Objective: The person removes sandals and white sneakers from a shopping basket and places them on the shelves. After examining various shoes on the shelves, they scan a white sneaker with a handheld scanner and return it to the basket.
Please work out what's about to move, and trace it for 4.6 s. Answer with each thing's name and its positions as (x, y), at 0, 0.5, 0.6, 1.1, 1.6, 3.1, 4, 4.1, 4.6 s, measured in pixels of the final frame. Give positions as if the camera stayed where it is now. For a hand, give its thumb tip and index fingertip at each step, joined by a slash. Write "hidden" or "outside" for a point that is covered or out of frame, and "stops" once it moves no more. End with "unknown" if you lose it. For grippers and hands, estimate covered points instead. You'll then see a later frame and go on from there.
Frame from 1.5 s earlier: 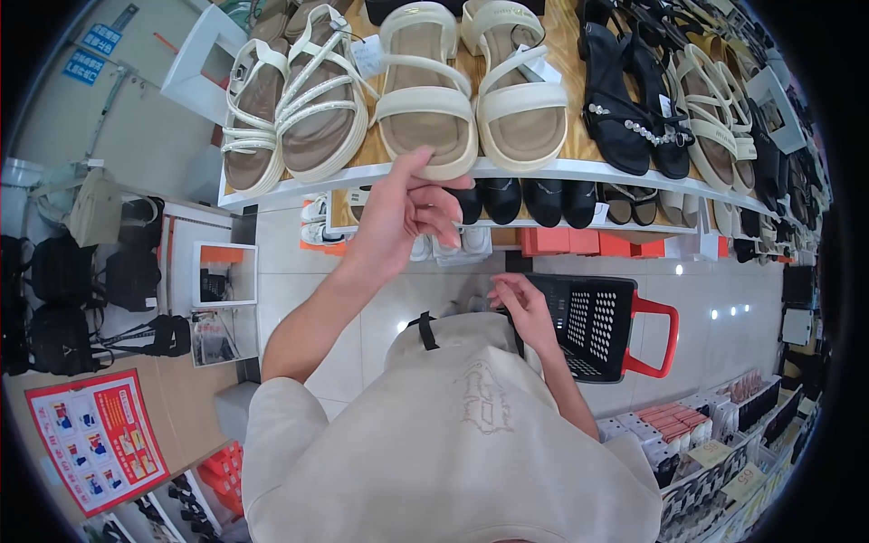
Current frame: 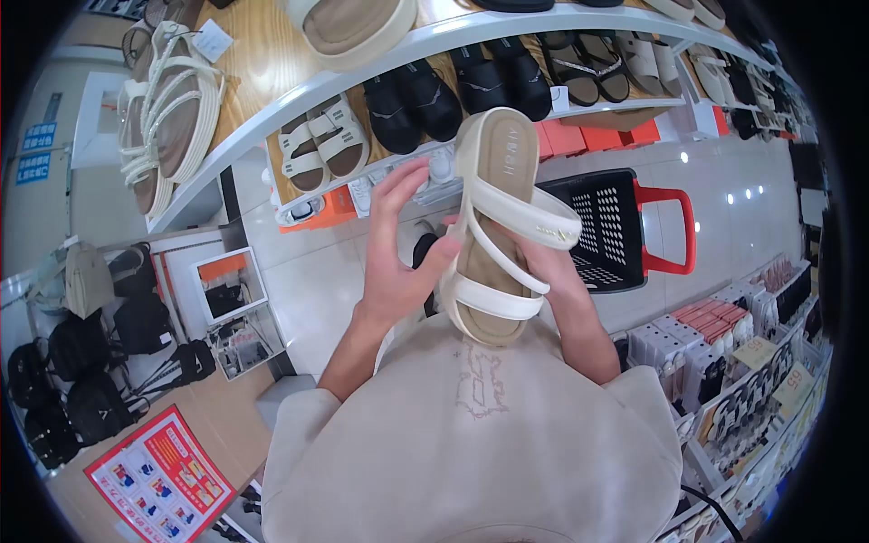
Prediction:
cream three-strap sandal: (500, 228) (486, 240) (489, 238) (497, 234) (500, 226) (509, 230) (503, 236) (501, 236) (495, 233)
left hand: (455, 230)/(431, 175) (482, 238)/(484, 198) (469, 235)/(469, 194) (455, 236)/(448, 195) (470, 239)/(465, 211) (478, 231)/(491, 177) (487, 218)/(496, 194) (488, 221)/(491, 196) (480, 226)/(476, 214)
right hand: (499, 222)/(486, 197) (484, 232)/(470, 215) (484, 230)/(471, 208) (502, 230)/(485, 196) (508, 225)/(498, 189) (524, 216)/(500, 200) (516, 220)/(491, 205) (515, 221)/(491, 206) (504, 227)/(486, 203)

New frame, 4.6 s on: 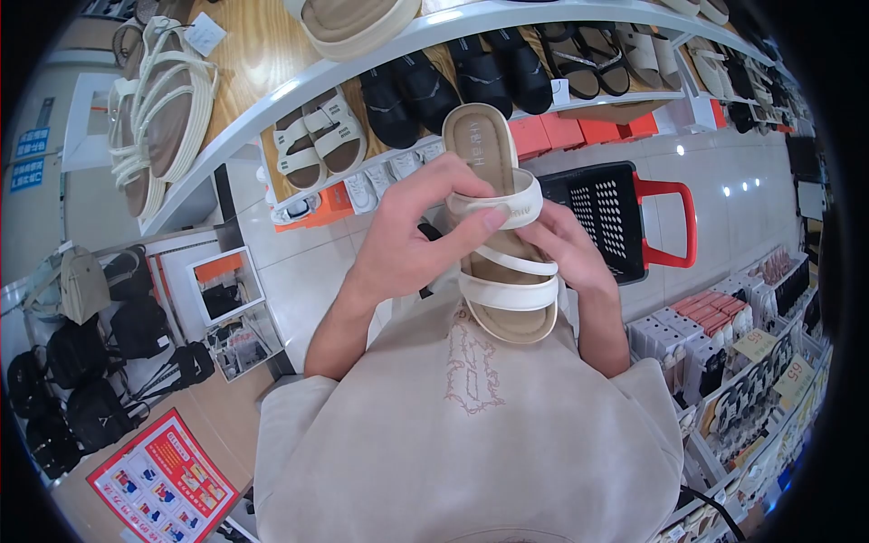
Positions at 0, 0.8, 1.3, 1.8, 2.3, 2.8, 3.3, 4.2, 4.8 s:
cream three-strap sandal: (498, 228) (500, 213) (536, 191) (274, 140) (220, 39) (216, 39) (228, 36) (240, 50) (240, 50)
left hand: (490, 221)/(486, 209) (475, 219)/(453, 222) (464, 299)/(473, 251) (357, 300)/(332, 241) (215, 115)/(275, 99) (253, 106)/(238, 86) (274, 110)/(216, 101) (508, 334)/(504, 333) (498, 379)/(500, 382)
right hand: (512, 222)/(492, 197) (515, 219)/(500, 180) (551, 238)/(531, 183) (404, 157)/(357, 92) (369, 43)/outside (332, 58)/outside (333, 70)/outside (573, 284)/(568, 276) (579, 362)/(575, 352)

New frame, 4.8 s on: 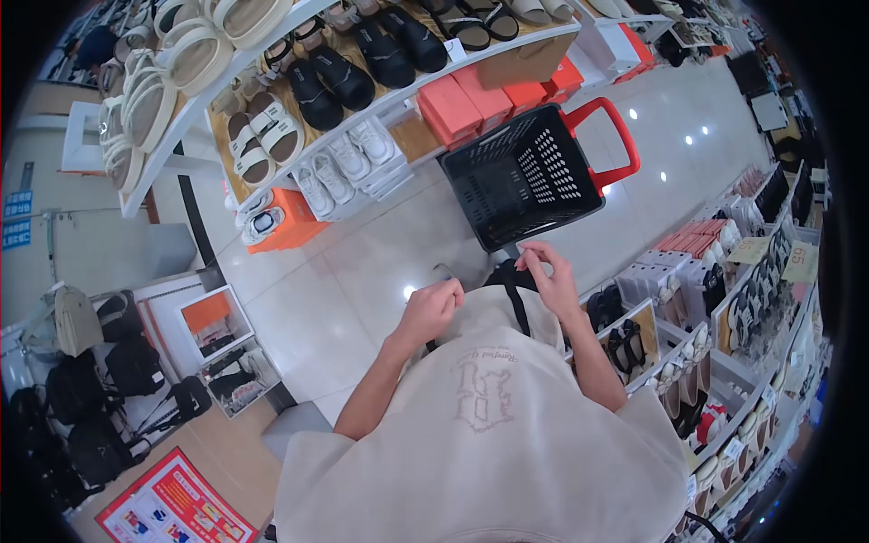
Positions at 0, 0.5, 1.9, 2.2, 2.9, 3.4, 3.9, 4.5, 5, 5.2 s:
black shopping basket with red handle: (523, 176) (537, 174) (631, 172) (644, 161) (655, 142) (646, 85) (640, 67) (643, 60) outside outside
beige slide sandal: (530, 10) (530, 10) (530, 10) (530, 10) (530, 10) (530, 10) (530, 10) outside (611, 24) (623, 29)
left hand: (451, 296)/(454, 299) (571, 243)/(578, 245) (659, 259)/(660, 238) (644, 220)/(647, 205) (629, 170)/(636, 153) (631, 118)/(634, 105) (561, 31)/(553, 36) (544, 13)/(544, 22) (592, 46)/(583, 42) (596, 44)/(585, 37)
right hand: (529, 255)/(522, 247) (629, 129)/(639, 114) (675, 242)/(684, 242) (665, 224)/(666, 218) (643, 176)/(639, 166) (636, 124)/(636, 117) (638, 112)/(637, 111) (638, 110)/(638, 111) (652, 20)/(635, 16) (638, 14)/(626, 16)

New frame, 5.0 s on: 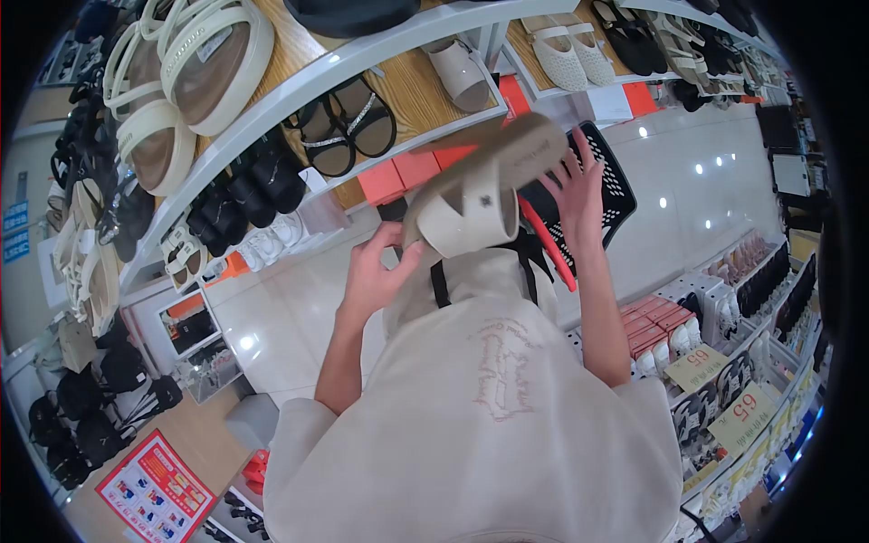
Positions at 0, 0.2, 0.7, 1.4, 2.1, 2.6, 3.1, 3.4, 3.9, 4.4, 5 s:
black shopping basket with red handle: (597, 197) (597, 197) (597, 197) (597, 197) (597, 197) (597, 197) (597, 197) (597, 197) (570, 208) (543, 283) (432, 368)
beige slide sandal: (478, 187) (481, 215) (477, 242) (458, 241) (449, 269) (413, 159) (403, 78) (410, 76) (415, 88) (415, 88) hidden
left hand: (416, 244)/(409, 231) (411, 253)/(403, 234) (447, 296)/(419, 212) (442, 277)/(429, 208) (458, 314)/(439, 244) (421, 196)/(388, 176) (432, 94)/(384, 103) (443, 94)/(389, 101) (479, 184)/(457, 152) (494, 289)/(505, 279) (408, 359)/(410, 354)
right hand: (591, 157)/(570, 131) (558, 148)/(541, 144) (543, 164)/(529, 178) (502, 272)/(497, 195) (486, 283)/(481, 231) (499, 211)/(499, 181) (478, 228)/(478, 216) (481, 242)/(478, 231) (543, 258)/(559, 249) (493, 291)/(498, 286) (415, 367)/(422, 362)

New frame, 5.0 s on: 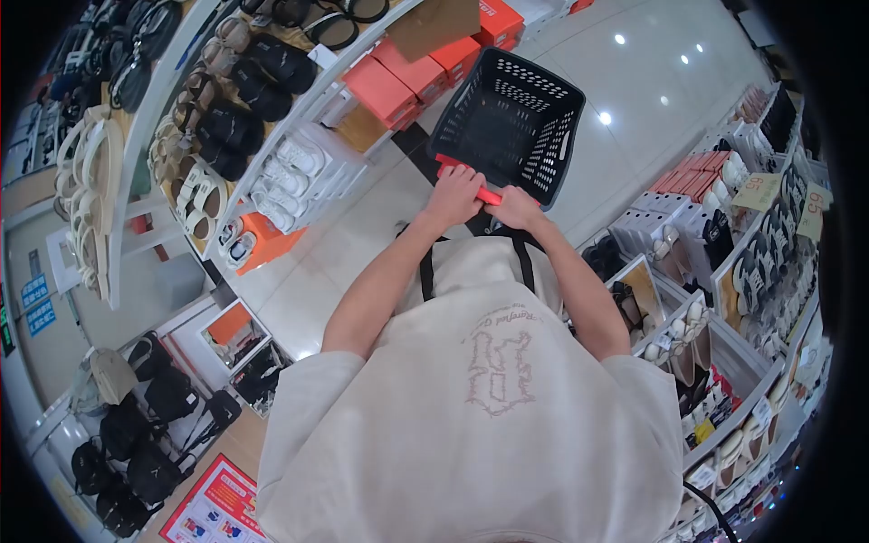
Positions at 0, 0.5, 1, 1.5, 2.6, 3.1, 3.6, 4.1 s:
black shopping basket with red handle: (508, 129) (370, 190) (303, 211) (309, 199) (233, 260) stops
white sneaker: (289, 181) (289, 181) (289, 181) (290, 179) (263, 260) (289, 280) (288, 281) (290, 306)
left hand: (476, 196)/(477, 186) (401, 253)/(400, 243) (334, 287)/(336, 276) (299, 177)/(278, 177) (237, 286)/(254, 272) (254, 339)/(251, 287) (263, 328)/(237, 298) (234, 328)/(257, 284)
right hand: (488, 208)/(493, 206) (415, 263)/(425, 260) (342, 296)/(350, 291) (335, 302)/(345, 298) (275, 303)/(292, 268) (293, 294)/(296, 261) (271, 316)/(297, 283) (291, 338)/(305, 296)

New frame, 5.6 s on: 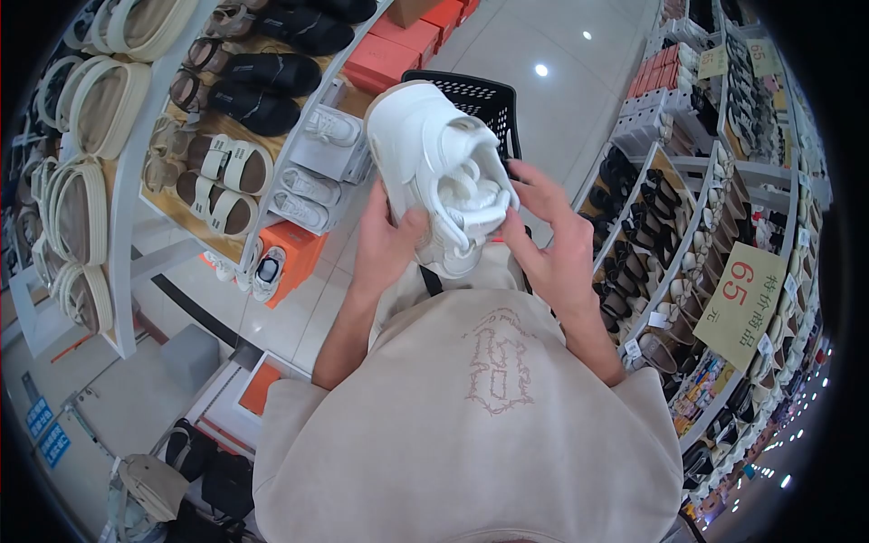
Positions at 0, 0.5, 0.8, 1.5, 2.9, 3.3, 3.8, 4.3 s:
white sneaker: (437, 176) (421, 166) (410, 165) (435, 207) (466, 203) (452, 207) (329, 188) (315, 163)
left hand: (416, 193)/(411, 163) (417, 198)/(391, 157) (420, 205)/(378, 162) (409, 193)/(453, 192) (432, 177)/(461, 173) (420, 186)/(470, 189) (338, 189)/(334, 188) (323, 148)/(298, 172)
right hand: (505, 214)/(514, 174) (483, 213)/(503, 174) (481, 213)/(494, 164) (480, 190)/(511, 130) (512, 154)/(532, 111) (488, 143)/(504, 112) (419, 190)/(418, 174) (435, 204)/(429, 200)

